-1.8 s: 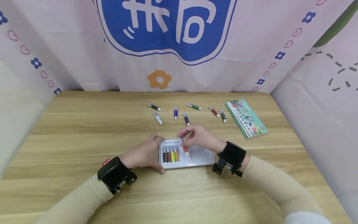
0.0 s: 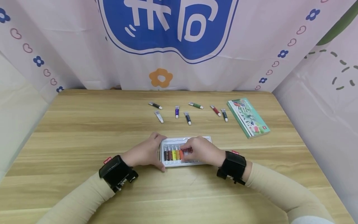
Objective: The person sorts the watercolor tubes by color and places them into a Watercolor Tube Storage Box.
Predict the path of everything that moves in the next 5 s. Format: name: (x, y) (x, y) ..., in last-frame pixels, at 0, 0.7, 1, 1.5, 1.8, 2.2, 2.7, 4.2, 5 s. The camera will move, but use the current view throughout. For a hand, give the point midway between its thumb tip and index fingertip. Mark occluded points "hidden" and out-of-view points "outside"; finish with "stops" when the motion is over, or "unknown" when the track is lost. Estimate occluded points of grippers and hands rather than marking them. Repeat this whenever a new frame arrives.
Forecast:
red watercolor tube: (215, 110) (215, 110) (215, 110) (215, 110) (215, 110) (216, 110) (216, 110) (199, 128) (185, 149)
right hand: (176, 154) (176, 154) (177, 153) (183, 146) (196, 125) (208, 110) (209, 107) (191, 126) (178, 144)

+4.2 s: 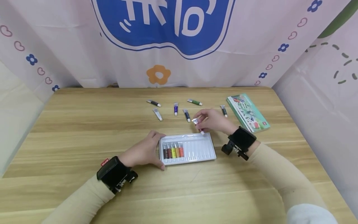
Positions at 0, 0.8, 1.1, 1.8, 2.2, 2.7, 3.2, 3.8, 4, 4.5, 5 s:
red watercolor tube: (199, 126) (185, 147) (185, 150) stops
right hand: (190, 123) (178, 142) (178, 145) (179, 149) (180, 149) (180, 150) (181, 150) (181, 150) (181, 149) (178, 141) (175, 115)

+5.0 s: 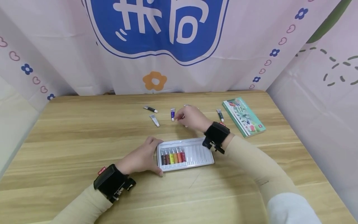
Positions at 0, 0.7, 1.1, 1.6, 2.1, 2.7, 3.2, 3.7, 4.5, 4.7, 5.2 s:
violet-blue watercolor tube: (173, 114) (173, 114) (172, 117) (171, 120) (181, 131) (188, 151) (188, 153) (188, 155) stops
right hand: (172, 121) (166, 109) (167, 115) (163, 118) (174, 129) (180, 146) (181, 148) (182, 151) (182, 156) stops

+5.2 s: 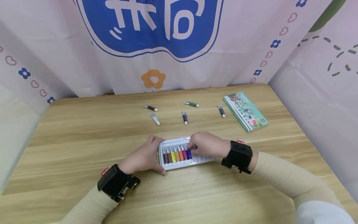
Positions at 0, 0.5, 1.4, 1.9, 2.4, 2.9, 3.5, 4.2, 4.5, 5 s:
dark navy watercolor tube: (185, 118) (185, 118) (185, 118) (185, 118) (186, 120) (188, 120) (194, 128) (193, 150) stops
right hand: (185, 151) (185, 149) (187, 123) (178, 112) (176, 115) (179, 117) (184, 124) (183, 145) (184, 145) (185, 150)

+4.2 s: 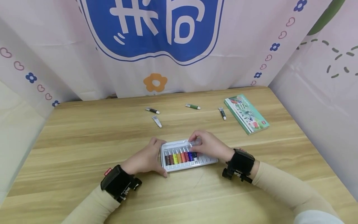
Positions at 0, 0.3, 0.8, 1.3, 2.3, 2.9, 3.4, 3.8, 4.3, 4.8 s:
right hand: (185, 147) (185, 148) (187, 152) (188, 156) (193, 149) (200, 136) (209, 119) (216, 108) (215, 109) (214, 112)

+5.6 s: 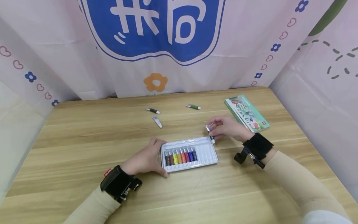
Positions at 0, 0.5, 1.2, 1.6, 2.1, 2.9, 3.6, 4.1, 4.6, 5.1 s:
dark green watercolor tube: (211, 134) (198, 150) (198, 152) stops
light green watercolor tube: (194, 107) (194, 107) (194, 107) (194, 107) (194, 107) (194, 107) (194, 107) (192, 106) (196, 109) (196, 123)
right hand: (203, 130) (191, 145) (190, 149) (193, 152) (193, 154) (192, 147) (189, 108) (186, 105) (189, 108) (189, 121)

